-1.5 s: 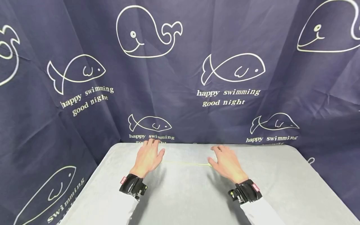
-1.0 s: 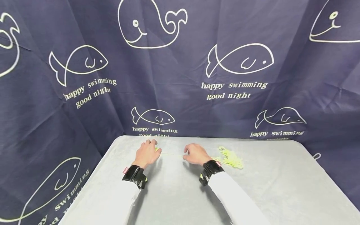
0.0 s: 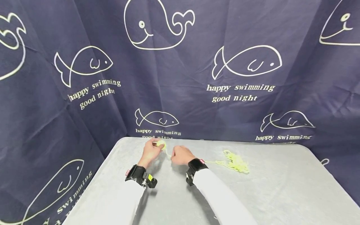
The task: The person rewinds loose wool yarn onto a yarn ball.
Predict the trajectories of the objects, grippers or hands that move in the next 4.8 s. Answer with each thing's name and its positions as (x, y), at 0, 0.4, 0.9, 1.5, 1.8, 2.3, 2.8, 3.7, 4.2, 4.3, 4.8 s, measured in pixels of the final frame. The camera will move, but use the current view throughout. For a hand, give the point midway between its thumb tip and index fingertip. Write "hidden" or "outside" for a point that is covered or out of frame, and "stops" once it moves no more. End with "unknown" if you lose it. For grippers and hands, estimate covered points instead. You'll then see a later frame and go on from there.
small yellow-green yarn ball: (161, 144) (172, 136) (188, 147) (197, 138) (193, 129) (193, 141) (202, 152) (190, 131) (199, 154) (203, 153) (198, 122)
tangle of loose yellow-green yarn: (237, 162) (237, 162) (225, 166) (225, 167) (235, 163) (230, 161) (232, 161) (232, 166) (231, 161) (230, 161) (223, 165)
left hand: (159, 144) (169, 135) (187, 146) (193, 138) (190, 129) (193, 142) (200, 153) (190, 131) (198, 154) (201, 153) (194, 123)
right hand: (172, 160) (182, 154) (197, 141) (203, 138) (198, 148) (204, 138) (215, 131) (203, 147) (217, 130) (215, 131) (201, 149)

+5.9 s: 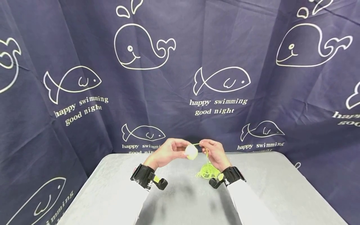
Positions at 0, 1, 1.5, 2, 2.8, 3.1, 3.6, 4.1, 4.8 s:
small yellow-green yarn ball: (191, 152) (181, 144) (184, 159) (192, 148) (180, 149) (186, 163) (195, 148) (175, 127) (179, 154)
left hand: (189, 153) (182, 145) (184, 162) (190, 150) (181, 151) (185, 165) (192, 150) (173, 130) (178, 156)
right hand: (199, 144) (191, 152) (205, 138) (195, 147) (198, 148) (206, 141) (197, 150) (193, 169) (209, 144)

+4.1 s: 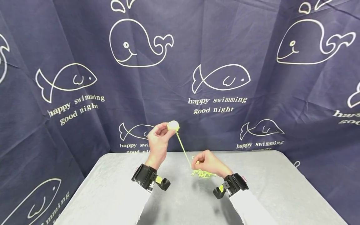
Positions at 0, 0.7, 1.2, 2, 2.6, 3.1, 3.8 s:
small yellow-green yarn ball: (173, 127) (177, 154) (190, 160) (173, 134) (187, 166) (187, 141) (177, 148)
left hand: (171, 129) (176, 156) (188, 161) (171, 136) (184, 166) (183, 143) (177, 151)
right hand: (191, 169) (208, 144) (202, 142) (191, 159) (203, 139) (192, 154) (194, 153)

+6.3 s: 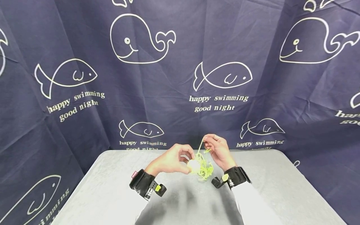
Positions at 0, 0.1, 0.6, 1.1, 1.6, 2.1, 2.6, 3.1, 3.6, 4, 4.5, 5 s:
small yellow-green yarn ball: (193, 167) (194, 162) (188, 144) (182, 138) (181, 138) (177, 139) (178, 138) (180, 151) (185, 170) (188, 162) (175, 125) (181, 147)
left hand: (190, 166) (190, 163) (186, 142) (180, 137) (180, 137) (175, 136) (177, 138) (180, 152) (184, 170) (187, 163) (172, 127) (180, 147)
right hand: (204, 139) (201, 141) (194, 150) (195, 153) (196, 154) (195, 157) (193, 160) (200, 148) (211, 134) (204, 141) (191, 161) (198, 153)

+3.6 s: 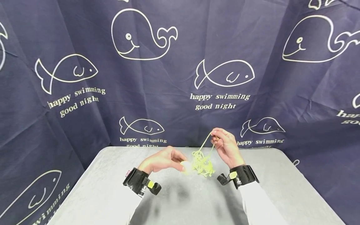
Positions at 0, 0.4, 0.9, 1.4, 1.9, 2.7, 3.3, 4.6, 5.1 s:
small yellow-green yarn ball: (185, 167) (189, 160) (176, 123) (181, 144) (190, 168) (176, 128) (185, 151) (184, 138) (190, 168)
tangle of loose yellow-green yarn: (202, 164) (204, 168) (205, 172) (202, 166) (203, 166) (202, 172) (201, 164) (204, 172) (203, 168)
left hand: (184, 168) (188, 161) (172, 124) (181, 145) (189, 170) (174, 129) (184, 152) (183, 140) (190, 170)
right hand: (212, 132) (204, 139) (191, 159) (199, 151) (208, 136) (190, 166) (204, 144) (194, 161) (201, 146)

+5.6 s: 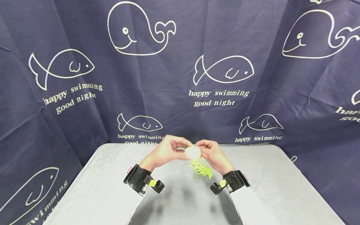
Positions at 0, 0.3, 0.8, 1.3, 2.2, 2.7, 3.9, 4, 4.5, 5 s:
small yellow-green yarn ball: (192, 154) (184, 133) (181, 142) (186, 171) (173, 126) (178, 148) (182, 128) (182, 131) (180, 159) (185, 138)
tangle of loose yellow-green yarn: (201, 168) (202, 169) (201, 168) (200, 164) (203, 169) (200, 164) (199, 167) (197, 166) (198, 156) (197, 160)
left hand: (190, 154) (180, 134) (179, 143) (183, 172) (170, 127) (177, 150) (179, 128) (180, 132) (179, 160) (181, 139)
right hand: (194, 149) (188, 158) (191, 156) (203, 137) (193, 163) (206, 143) (194, 153) (195, 151) (203, 132) (192, 145)

